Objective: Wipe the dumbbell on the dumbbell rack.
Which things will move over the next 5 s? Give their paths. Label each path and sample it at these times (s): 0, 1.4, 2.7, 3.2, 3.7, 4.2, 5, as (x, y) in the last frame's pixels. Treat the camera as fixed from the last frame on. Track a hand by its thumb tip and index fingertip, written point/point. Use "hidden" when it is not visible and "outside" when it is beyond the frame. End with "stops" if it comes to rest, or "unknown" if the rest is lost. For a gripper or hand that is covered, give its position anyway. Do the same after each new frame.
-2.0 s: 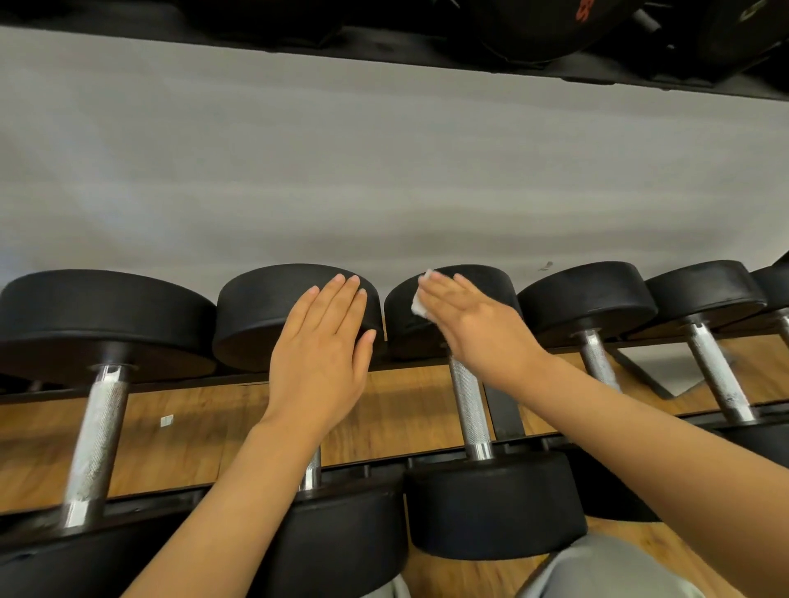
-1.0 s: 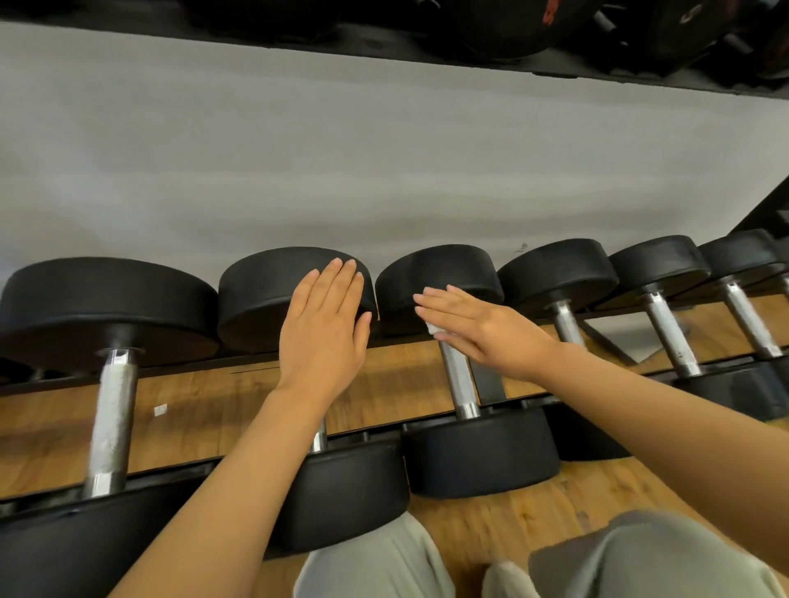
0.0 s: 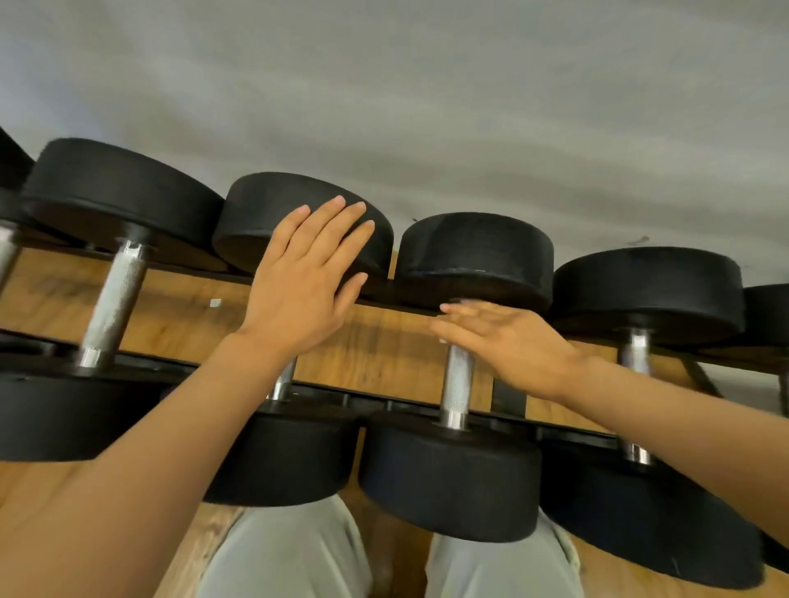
white cleaning wipe: (449, 333) (449, 393) (458, 409) (458, 409) (464, 410) (458, 344) (459, 347)
left hand: (360, 264)/(359, 211) (356, 270)/(356, 222) (360, 266)/(357, 222) (360, 268)/(358, 224) (363, 270)/(358, 222) (360, 272)/(364, 224) (337, 285)/(357, 238)
right hand: (489, 345)/(438, 318) (456, 396)/(436, 382) (480, 416)/(447, 402) (467, 411)/(440, 395) (476, 410)/(449, 400) (472, 350)/(468, 322) (453, 352)/(478, 364)

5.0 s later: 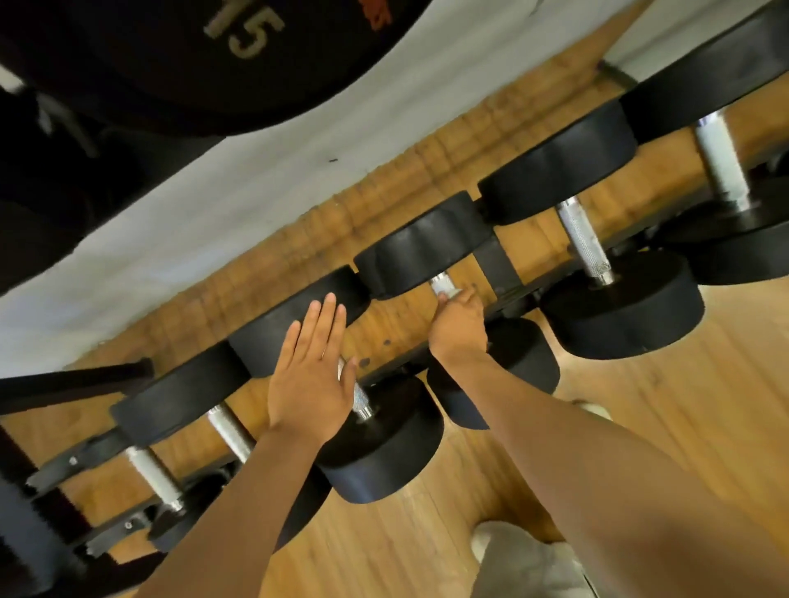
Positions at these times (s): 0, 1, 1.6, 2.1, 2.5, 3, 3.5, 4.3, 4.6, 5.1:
white cleaning wipe: (449, 293) (474, 317) (460, 303) (471, 315) (484, 341) (509, 388) (499, 376) (514, 400) (526, 411) (491, 401)
left hand: (351, 351)/(332, 304) (340, 356)/(336, 311) (343, 357)/(337, 312) (344, 358)/(337, 311) (347, 357)/(337, 308) (348, 353)/(338, 306) (343, 337)/(335, 303) stops
right hand: (447, 304)/(468, 291) (458, 328)/(490, 313) (450, 308)/(479, 296) (457, 336)/(487, 308) (481, 372)/(490, 341) (470, 404)/(512, 384) (480, 382)/(518, 346) (483, 415)/(530, 358) (495, 432)/(536, 371) (471, 413)/(498, 365)

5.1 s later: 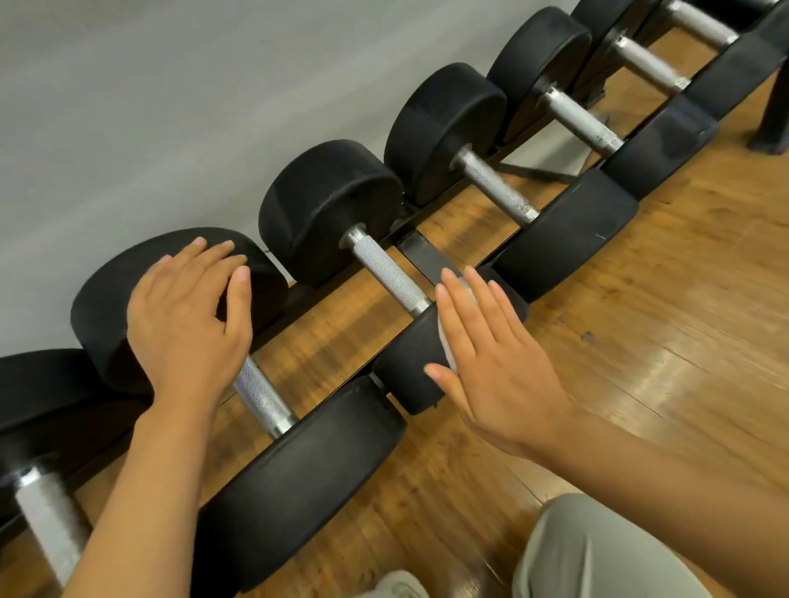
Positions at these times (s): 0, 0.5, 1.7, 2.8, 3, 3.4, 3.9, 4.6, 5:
white cleaning wipe: (448, 333) (435, 330) (373, 390) (311, 471) (296, 445) (326, 420) (321, 400) (297, 512) (308, 539)
left hand: (229, 260)/(230, 249) (234, 264)/(232, 249) (271, 376)/(260, 340) (249, 514)/(218, 452) (254, 519)/(219, 455) (250, 530)/(225, 462) (249, 535)/(227, 467) (256, 536)/(208, 479) (262, 549)/(222, 478)
right hand: (425, 351)/(443, 287) (420, 387)/(411, 319) (379, 386)/(365, 367) (340, 521)/(322, 459) (318, 472)/(308, 430) (345, 442)/(340, 403) (335, 413)/(333, 368) (323, 525)/(298, 481) (328, 534)/(297, 505)

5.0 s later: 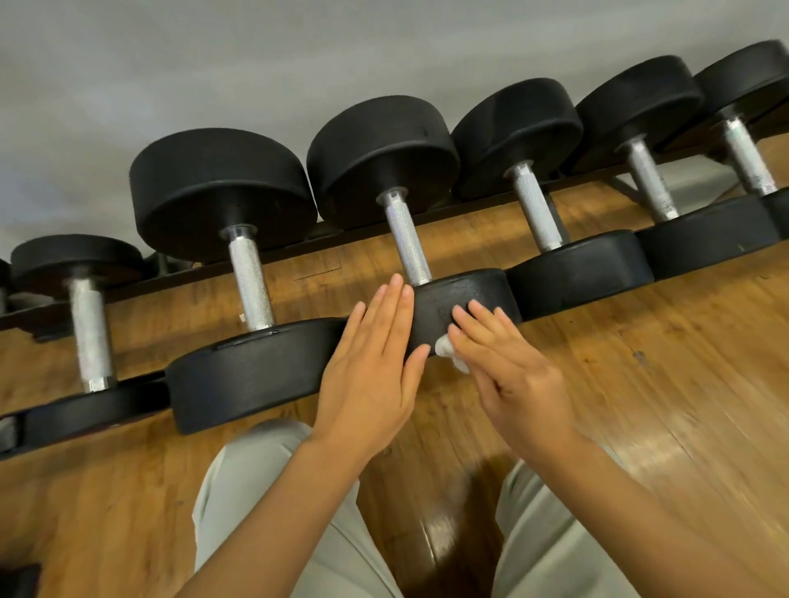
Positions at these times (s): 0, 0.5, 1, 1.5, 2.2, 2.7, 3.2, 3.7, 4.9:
white cleaning wipe: (451, 351) (450, 345) (420, 336) (418, 349) (421, 312) (383, 230) (390, 234) (397, 238) (425, 290)
left hand: (423, 341)/(401, 288) (355, 355)/(332, 305) (352, 352)/(330, 305) (349, 356)/(329, 311) (336, 345)/(329, 300) (335, 342)/(317, 294) (335, 336)/(325, 299) (338, 336)/(327, 307) (333, 330)/(321, 311)
right hand: (467, 354)/(452, 326) (463, 352)/(452, 333) (432, 355)/(424, 313) (439, 344)/(404, 308) (437, 344)/(419, 305) (398, 243)/(384, 235) (407, 224)/(386, 241) (408, 227)/(380, 231) (424, 289)/(409, 300)

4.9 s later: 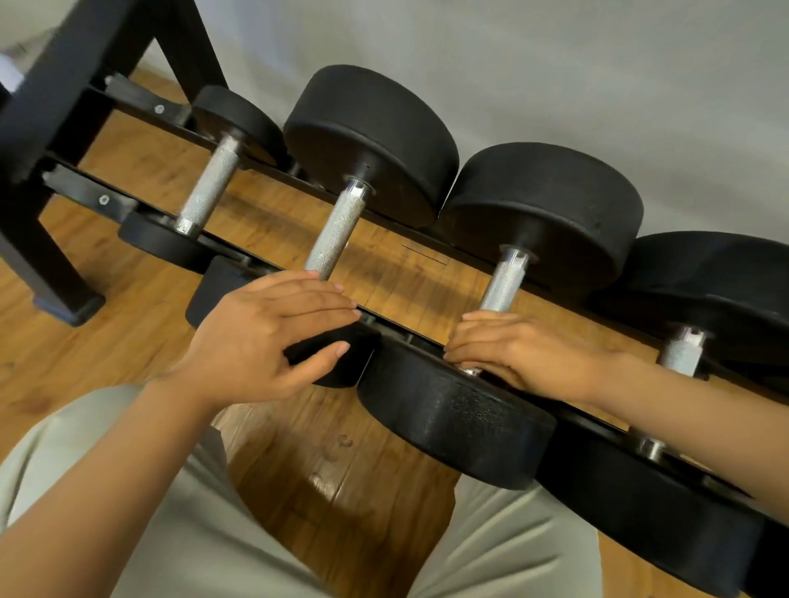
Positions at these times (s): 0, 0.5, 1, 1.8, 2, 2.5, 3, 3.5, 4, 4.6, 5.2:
white cleaning wipe: (469, 366) (463, 357) (478, 318) (457, 353) (492, 279) (498, 274) (515, 288) (512, 286) (490, 320) (502, 287) (490, 350)
left hand: (345, 338)/(355, 310) (345, 327)/(353, 306) (344, 325)/(351, 302) (342, 325)/(345, 299) (341, 326)/(344, 299) (350, 320)/(353, 296) (510, 236)/(550, 180) (499, 229)/(556, 193) (509, 209)/(578, 178) (508, 185)/(582, 195) (482, 206)/(573, 203)
right hand: (466, 365)/(447, 360) (496, 362)/(463, 350) (505, 329)/(480, 308) (491, 373)/(459, 357) (508, 305)/(491, 278) (516, 299)/(498, 268) (520, 312)/(519, 275) (499, 302)/(533, 292) (475, 324)/(504, 334) (495, 295)/(527, 295) (466, 348)/(506, 372)

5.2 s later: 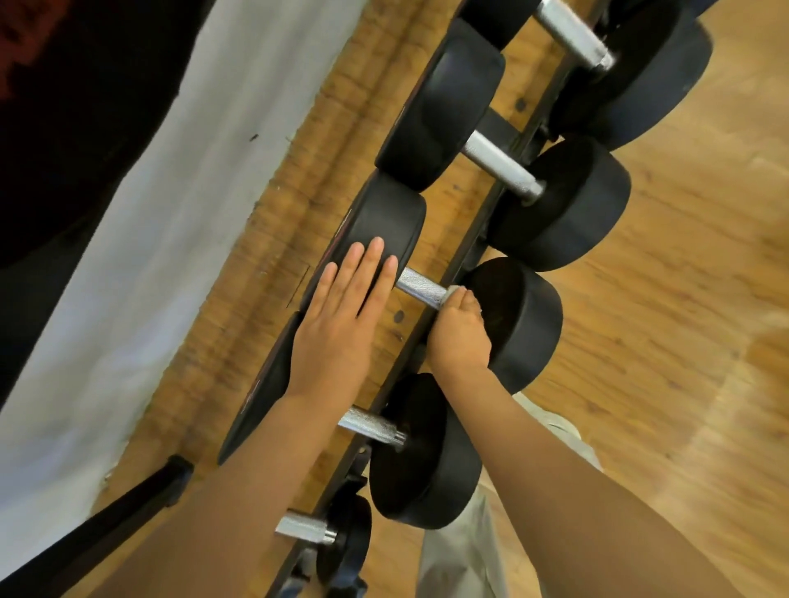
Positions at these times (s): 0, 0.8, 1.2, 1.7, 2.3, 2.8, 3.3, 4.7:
white cleaning wipe: (452, 293) (436, 295) (440, 293) (437, 289) (421, 284) (451, 295) (367, 279) (358, 240)
left hand: (352, 307)/(378, 249) (357, 310)/(379, 250) (362, 304)/(379, 251) (375, 296)/(379, 249) (376, 296)/(381, 249) (378, 297)/(383, 250) (340, 334)/(328, 285) (316, 364)/(282, 327)
right hand: (453, 315)/(469, 282) (441, 311)/(440, 277) (439, 305)/(434, 280) (436, 318)/(455, 272) (420, 291)/(435, 269) (452, 311)/(469, 278) (370, 309)/(371, 271) (341, 278)/(334, 219)

